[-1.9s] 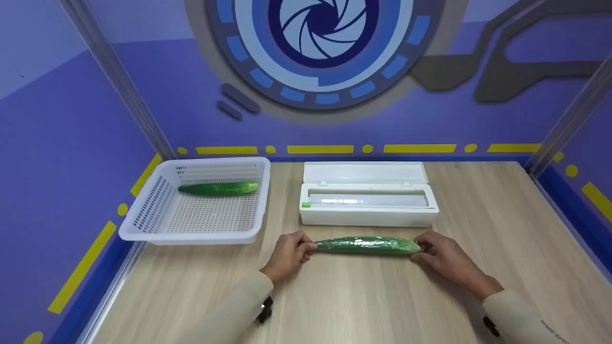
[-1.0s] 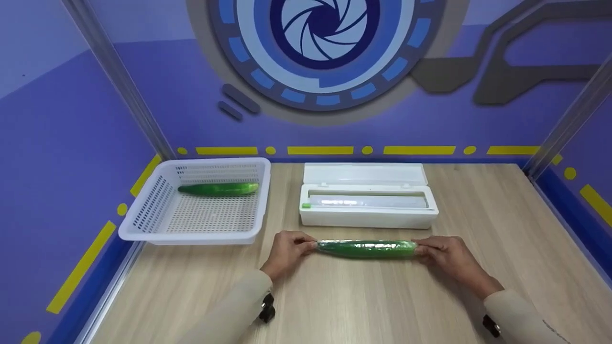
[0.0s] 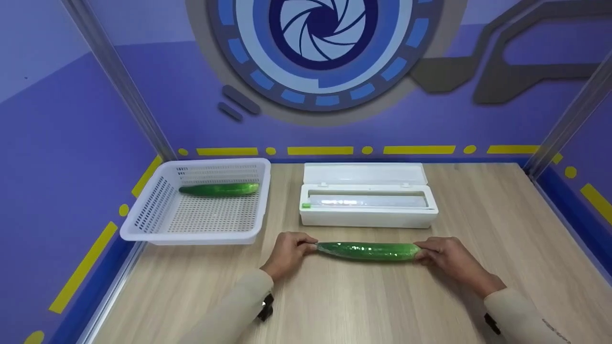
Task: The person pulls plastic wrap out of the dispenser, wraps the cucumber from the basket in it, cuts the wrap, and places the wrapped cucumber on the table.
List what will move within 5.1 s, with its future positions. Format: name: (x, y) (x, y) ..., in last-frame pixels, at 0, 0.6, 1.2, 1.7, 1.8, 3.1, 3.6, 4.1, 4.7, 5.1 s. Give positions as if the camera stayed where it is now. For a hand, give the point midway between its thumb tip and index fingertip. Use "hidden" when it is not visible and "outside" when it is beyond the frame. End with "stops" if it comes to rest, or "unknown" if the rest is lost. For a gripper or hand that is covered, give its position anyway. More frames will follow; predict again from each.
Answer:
green cucumber wrapped in plastic: (368, 251) (368, 253) (367, 253) (373, 255) (374, 255) (444, 253) (459, 252) (475, 249) (495, 250) (500, 250)
left hand: (321, 247) (322, 250) (323, 252) (330, 254) (331, 254) (395, 252) (408, 252) (423, 249) (439, 253) (443, 251)
right hand: (416, 255) (418, 257) (417, 253) (423, 253) (425, 253) (495, 252) (511, 251) (528, 251) (555, 250) (563, 251)

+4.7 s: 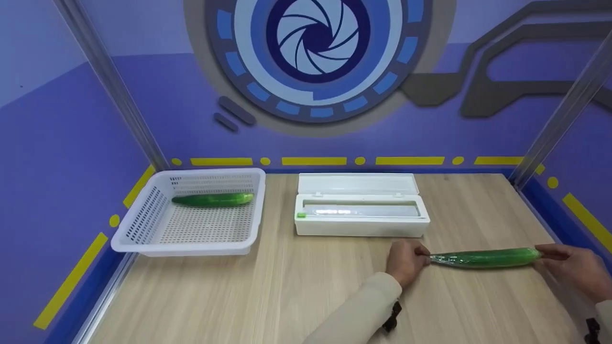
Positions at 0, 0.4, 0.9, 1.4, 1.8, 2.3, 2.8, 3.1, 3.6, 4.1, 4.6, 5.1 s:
left hand: (431, 261) (435, 260) (429, 258) (402, 248) (378, 229) (333, 208) (313, 210) (313, 212) (317, 213) (319, 201) stops
right hand: (541, 258) (549, 258) (549, 246) (496, 228) (457, 220) (431, 215) (418, 210) (416, 211) (409, 215) (416, 208) (412, 205) (408, 207)

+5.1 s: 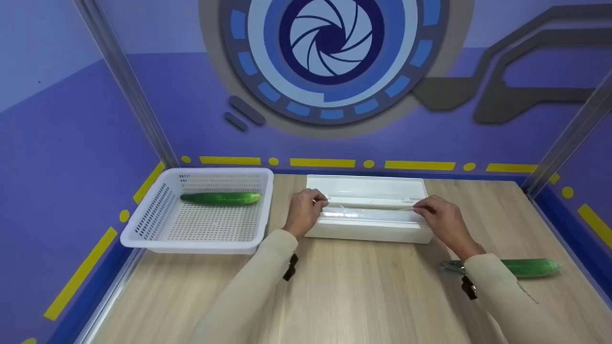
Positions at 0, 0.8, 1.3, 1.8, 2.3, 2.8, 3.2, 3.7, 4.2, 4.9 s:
clear plastic wrap sheet: (370, 209) (373, 206) (374, 199) (375, 194) (377, 189) (380, 194) (376, 219) (374, 241) (376, 242) (375, 249)
left hand: (330, 206) (330, 201) (328, 193) (328, 182) (327, 173) (330, 181) (326, 230) (321, 265) (323, 263) (319, 273)
right hand: (417, 212) (425, 206) (429, 197) (434, 187) (440, 178) (447, 188) (441, 231) (438, 269) (450, 263) (450, 271)

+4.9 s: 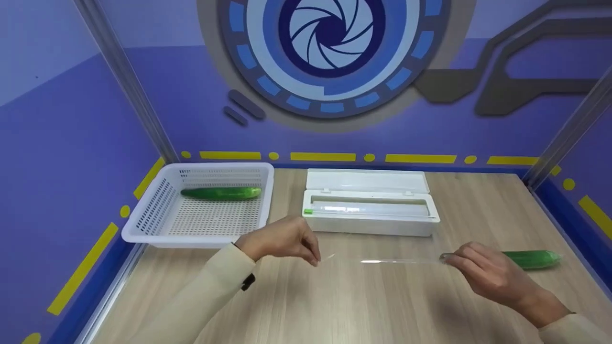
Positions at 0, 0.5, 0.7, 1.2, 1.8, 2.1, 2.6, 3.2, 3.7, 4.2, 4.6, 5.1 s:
clear plastic wrap sheet: (377, 242) (377, 252) (376, 255) (376, 256) (376, 257) (377, 259) stops
left hand: (321, 266) (323, 287) (323, 290) (323, 295) (325, 295) (324, 298) (323, 302) (328, 295) (327, 294) (332, 289) stops
right hand: (452, 264) (444, 294) (439, 299) (436, 302) (438, 312) (443, 312) (436, 312) (427, 304) (426, 304) (422, 291) stops

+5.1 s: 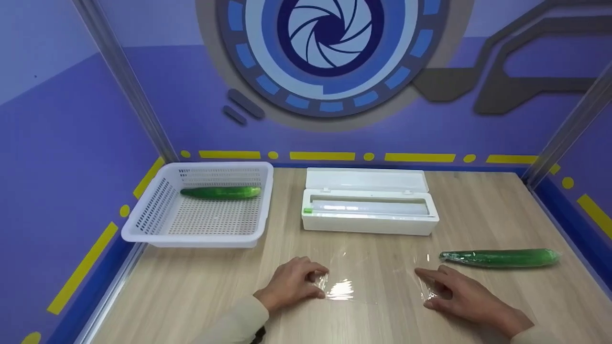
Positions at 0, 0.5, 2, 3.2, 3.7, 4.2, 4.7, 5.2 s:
green cucumber: (221, 192) (221, 192) (221, 192) (214, 204) (213, 210) (220, 197) (240, 190) (290, 208)
left hand: (330, 287) (322, 273) (241, 194) (234, 208) (237, 202) (249, 189) (271, 191) (319, 214)

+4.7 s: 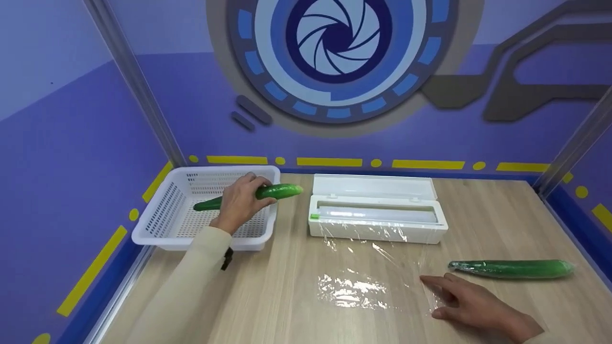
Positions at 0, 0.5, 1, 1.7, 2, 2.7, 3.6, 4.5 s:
green cucumber: (248, 196) (297, 215) (340, 249) (371, 273) (378, 280) (381, 284) stops
clear plastic wrap sheet: (377, 269) (377, 268) (377, 269) (381, 253) stops
left hand: (278, 197) (326, 220) (369, 256) (398, 282) (405, 288) (408, 290) stops
right hand: (428, 298) (428, 297) (428, 296) (428, 296) (429, 297) (429, 297) (430, 297) (442, 315)

